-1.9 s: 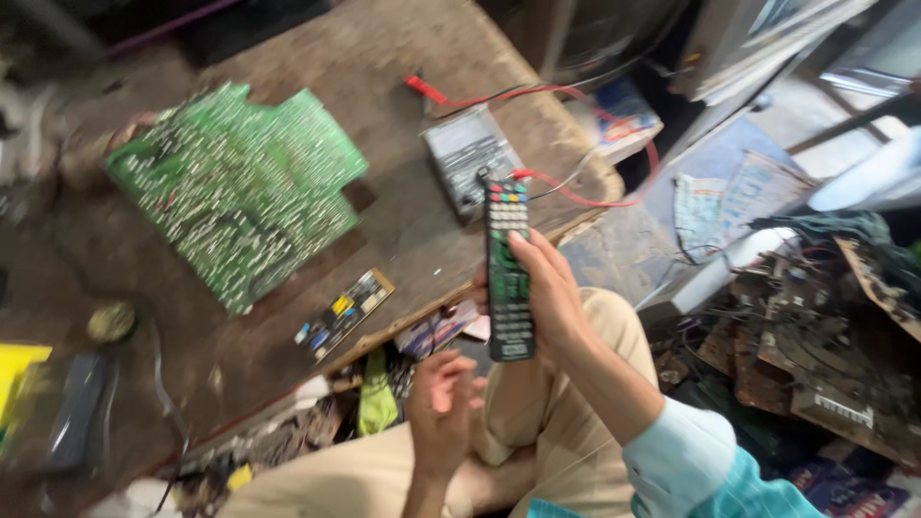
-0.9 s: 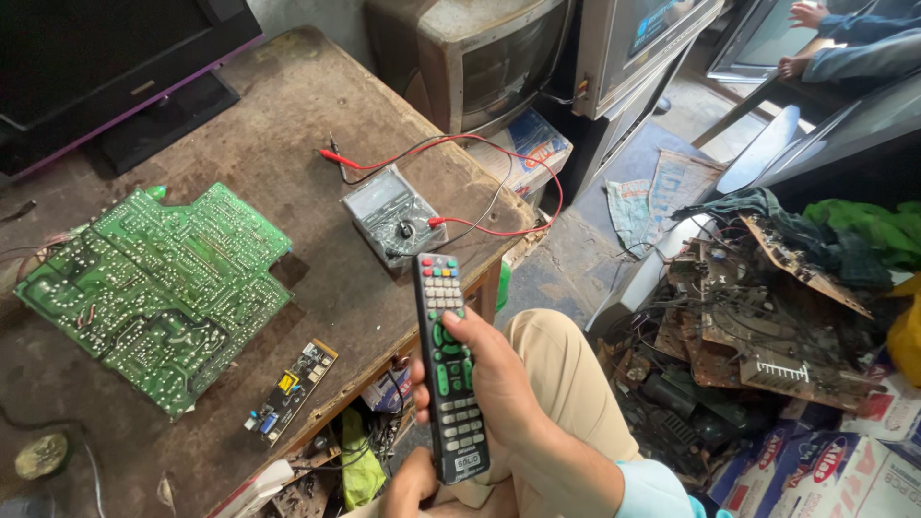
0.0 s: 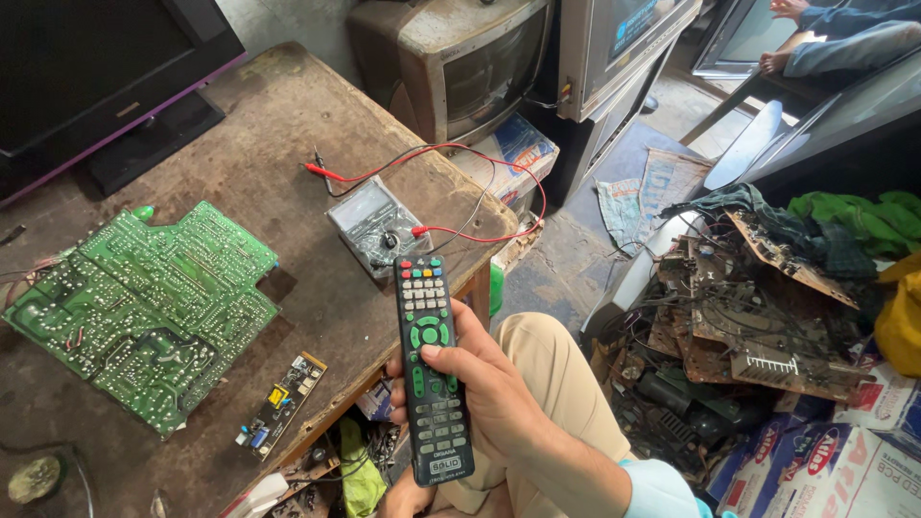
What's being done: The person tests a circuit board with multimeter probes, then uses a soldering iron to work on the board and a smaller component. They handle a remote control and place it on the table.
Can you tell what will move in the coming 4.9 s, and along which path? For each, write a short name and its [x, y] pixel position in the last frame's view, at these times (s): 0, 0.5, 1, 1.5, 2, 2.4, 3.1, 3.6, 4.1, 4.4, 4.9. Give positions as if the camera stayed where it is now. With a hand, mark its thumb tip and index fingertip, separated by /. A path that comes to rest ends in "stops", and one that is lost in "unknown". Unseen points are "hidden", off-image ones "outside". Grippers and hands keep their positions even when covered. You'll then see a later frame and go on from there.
black remote control with green buttons: [433, 368] [439, 372] [441, 371] [442, 370] [441, 369] [441, 369] [441, 369] [442, 369] [445, 371] [445, 370] [429, 401]
left hand: [461, 471]/[471, 464] [461, 473]/[471, 466] [464, 476]/[472, 467] [466, 478]/[474, 467] [466, 477]/[472, 465] [463, 479]/[468, 465] [465, 484]/[468, 467] [467, 486]/[468, 469] [470, 488]/[470, 468] [465, 487]/[464, 466] [449, 452]/[440, 425]
right hand: [432, 350]/[423, 299] [439, 352]/[428, 305] [441, 352]/[430, 304] [442, 352]/[431, 301] [440, 354]/[430, 296] [441, 351]/[432, 293] [440, 352]/[432, 295] [443, 351]/[433, 295] [445, 353]/[436, 297] [445, 352]/[436, 295] [422, 403]/[423, 337]

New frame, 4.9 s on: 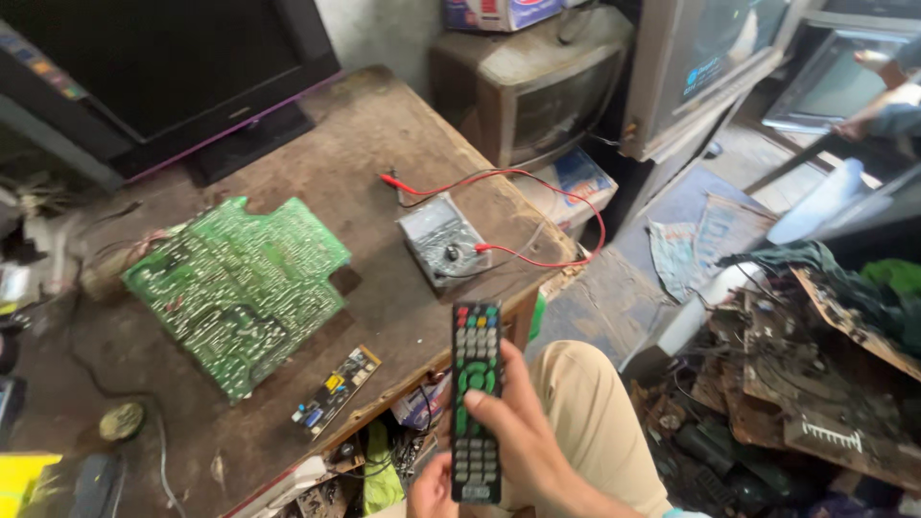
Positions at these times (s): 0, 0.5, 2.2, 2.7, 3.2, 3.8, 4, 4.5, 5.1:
black remote control with green buttons: [476, 401] [408, 478] [196, 449] stops
left hand: [481, 461]/[474, 433] outside/[429, 510] outside/[450, 496] unknown
right hand: [473, 399]/[479, 339] [399, 488]/[399, 438] unknown

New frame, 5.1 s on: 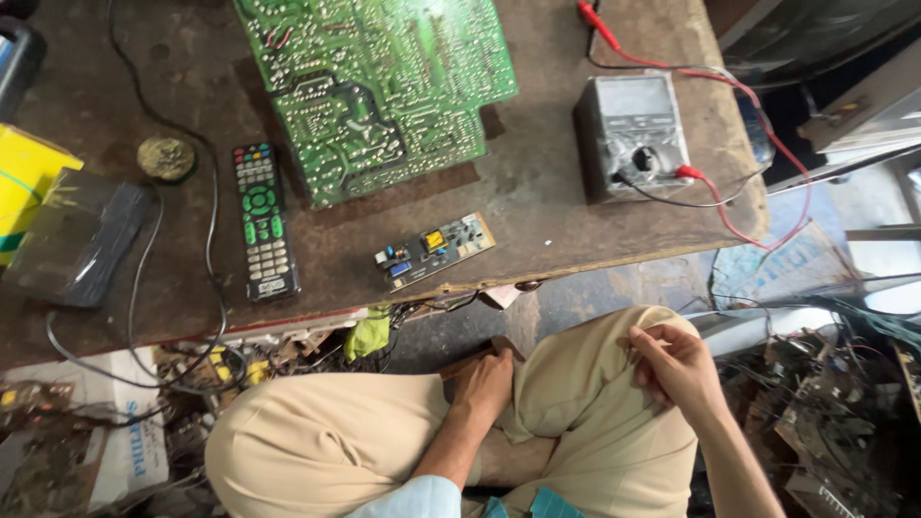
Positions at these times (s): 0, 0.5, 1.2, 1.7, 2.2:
left hand: [500, 367]/[502, 360] [508, 365]/[504, 355] [509, 363]/[494, 344] [532, 385]/[520, 370] [510, 388]/[491, 372]
right hand: [636, 330]/[633, 348] [640, 327]/[637, 343] [641, 330]/[640, 345] [757, 209]/[757, 194] [679, 92]/[667, 50]

